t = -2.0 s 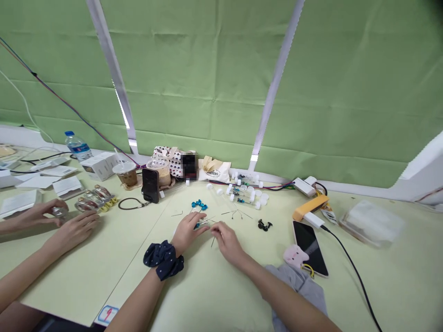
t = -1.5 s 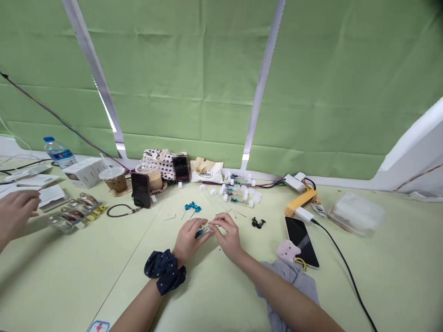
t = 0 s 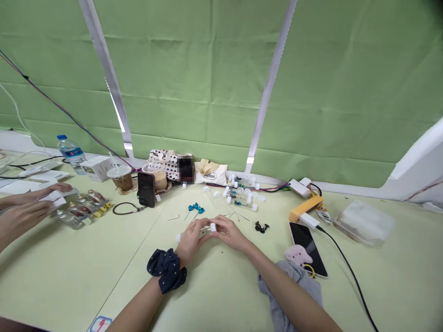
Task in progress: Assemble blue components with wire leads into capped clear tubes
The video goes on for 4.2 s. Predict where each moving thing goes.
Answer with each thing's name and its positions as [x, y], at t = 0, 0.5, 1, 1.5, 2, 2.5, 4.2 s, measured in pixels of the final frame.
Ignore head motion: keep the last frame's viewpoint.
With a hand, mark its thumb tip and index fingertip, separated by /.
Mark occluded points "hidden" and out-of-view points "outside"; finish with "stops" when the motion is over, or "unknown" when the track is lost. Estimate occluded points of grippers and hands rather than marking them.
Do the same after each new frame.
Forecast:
blue component with wire leads: [199, 230] [200, 233] [203, 233] [212, 238] [214, 242] [216, 244] [237, 204]
clear tube with white caps: [201, 231] [205, 231] [209, 228] [215, 233] [219, 237] [221, 237] [240, 204]
left hand: [211, 234]/[211, 223] [211, 240]/[203, 232] [209, 236]/[200, 236] [218, 240]/[208, 244] [221, 245]/[211, 249] [223, 245]/[212, 249] [181, 223]/[183, 214]
right hand: [211, 234]/[207, 222] [214, 233]/[209, 225] [218, 225]/[213, 220] [222, 221]/[220, 224] [223, 226]/[224, 230] [223, 228]/[225, 231] [250, 203]/[252, 193]

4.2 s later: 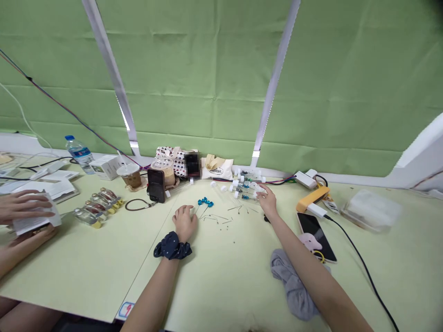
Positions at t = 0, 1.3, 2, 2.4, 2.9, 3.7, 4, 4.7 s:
blue component with wire leads: hidden hidden [202, 203] [202, 205] [202, 206] [219, 217] [222, 218] [227, 218]
thin metal wire lead: hidden hidden [224, 217] [226, 218] [224, 219] hidden hidden [234, 210]
left hand: [193, 215]/[194, 208] [203, 202]/[202, 200] [205, 205]/[204, 204] [207, 206]/[204, 205] [206, 207]/[204, 207] [224, 220]/[223, 219] [228, 220]/[226, 220] [232, 223]/[228, 219]
right hand: [258, 194]/[259, 186] [234, 223]/[230, 221] [231, 222]/[231, 223] [236, 218]/[233, 220] [235, 221]/[231, 222] [229, 221]/[228, 221] [232, 222]/[231, 222] [236, 208]/[233, 210]

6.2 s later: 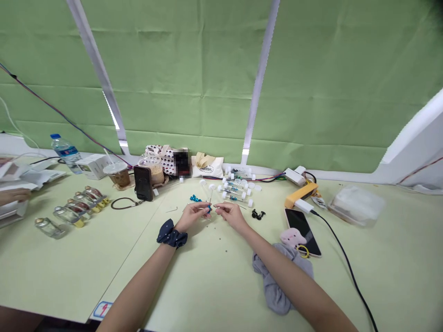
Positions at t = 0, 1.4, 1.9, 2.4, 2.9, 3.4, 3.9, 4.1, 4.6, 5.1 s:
blue component with wire leads: [209, 208] [199, 201] [200, 202] [204, 207] [207, 209] [208, 209] stops
left hand: [209, 210]/[212, 205] [200, 204]/[202, 199] [201, 205]/[202, 200] [204, 209]/[206, 203] [208, 213]/[208, 207] [209, 214]/[210, 208] [209, 214]/[207, 210] [210, 214]/[206, 210] [211, 215]/[206, 211] [213, 216]/[208, 212]
right hand: [216, 210]/[214, 207] [212, 226]/[204, 226] [211, 225]/[205, 226] [219, 208]/[209, 204] [217, 210]/[208, 207] [217, 210]/[209, 207] [217, 210]/[209, 207] [217, 210]/[209, 208] [218, 210]/[212, 209] [219, 210]/[217, 212]

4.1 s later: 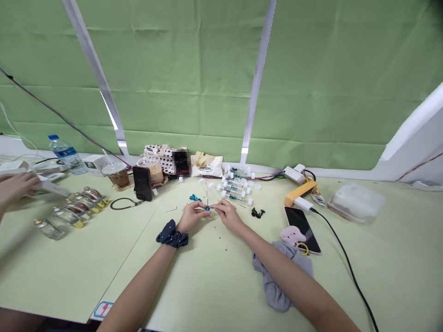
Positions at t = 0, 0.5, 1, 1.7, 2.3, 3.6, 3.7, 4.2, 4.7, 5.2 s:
left hand: [210, 213]/[206, 209] [211, 214]/[206, 210] [213, 215]/[207, 211] [214, 216]/[208, 212] stops
right hand: [216, 209]/[209, 206] [217, 209]/[211, 208] [218, 209]/[216, 211] [218, 207]/[217, 212] [217, 207]/[219, 215] [218, 206]/[218, 214] stops

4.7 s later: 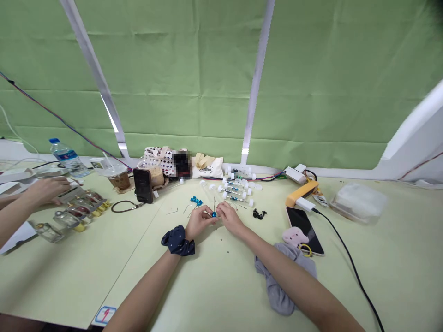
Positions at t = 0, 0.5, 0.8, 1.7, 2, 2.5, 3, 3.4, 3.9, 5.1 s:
blue component with wire leads: [214, 214] [214, 214] [213, 214] [209, 212] [209, 212] [211, 212] [208, 211] [207, 209] [191, 197] [192, 199]
left hand: [218, 219]/[211, 216] [218, 219]/[211, 215] [218, 219]/[211, 216] [214, 216]/[209, 214] [213, 215]/[209, 213] [213, 216]/[210, 213] [211, 213]/[212, 209] [211, 211]/[212, 208] [193, 199]/[192, 196] [193, 199]/[194, 197]
right hand: [219, 209]/[218, 217] [219, 211]/[217, 214] [217, 212]/[217, 215] [218, 210]/[218, 213] [218, 212]/[219, 212] [218, 212]/[220, 212] [217, 216]/[217, 215] [217, 215]/[216, 214] [220, 218]/[219, 219] [254, 211]/[248, 210]

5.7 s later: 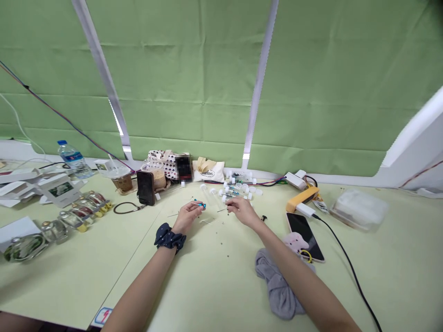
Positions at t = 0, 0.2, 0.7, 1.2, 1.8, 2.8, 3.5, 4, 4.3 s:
blue component with wire leads: [202, 206] [205, 208] [204, 207] [207, 212] stops
small black plastic piece: [227, 203] [219, 205] [220, 200] [213, 212] [213, 210] [213, 212] [212, 213] [217, 218] [215, 214]
left hand: [202, 208]/[202, 204] [205, 211]/[205, 206] [204, 211]/[204, 205] [208, 215]/[207, 209] [210, 214]/[208, 210] stops
right hand: [230, 208]/[226, 209] [220, 201]/[218, 200] [223, 196]/[223, 195] [216, 211]/[215, 208] [216, 213]/[215, 209] [215, 213]/[215, 213] [215, 212]/[216, 211] [218, 209]/[219, 210] [215, 213]/[217, 208]

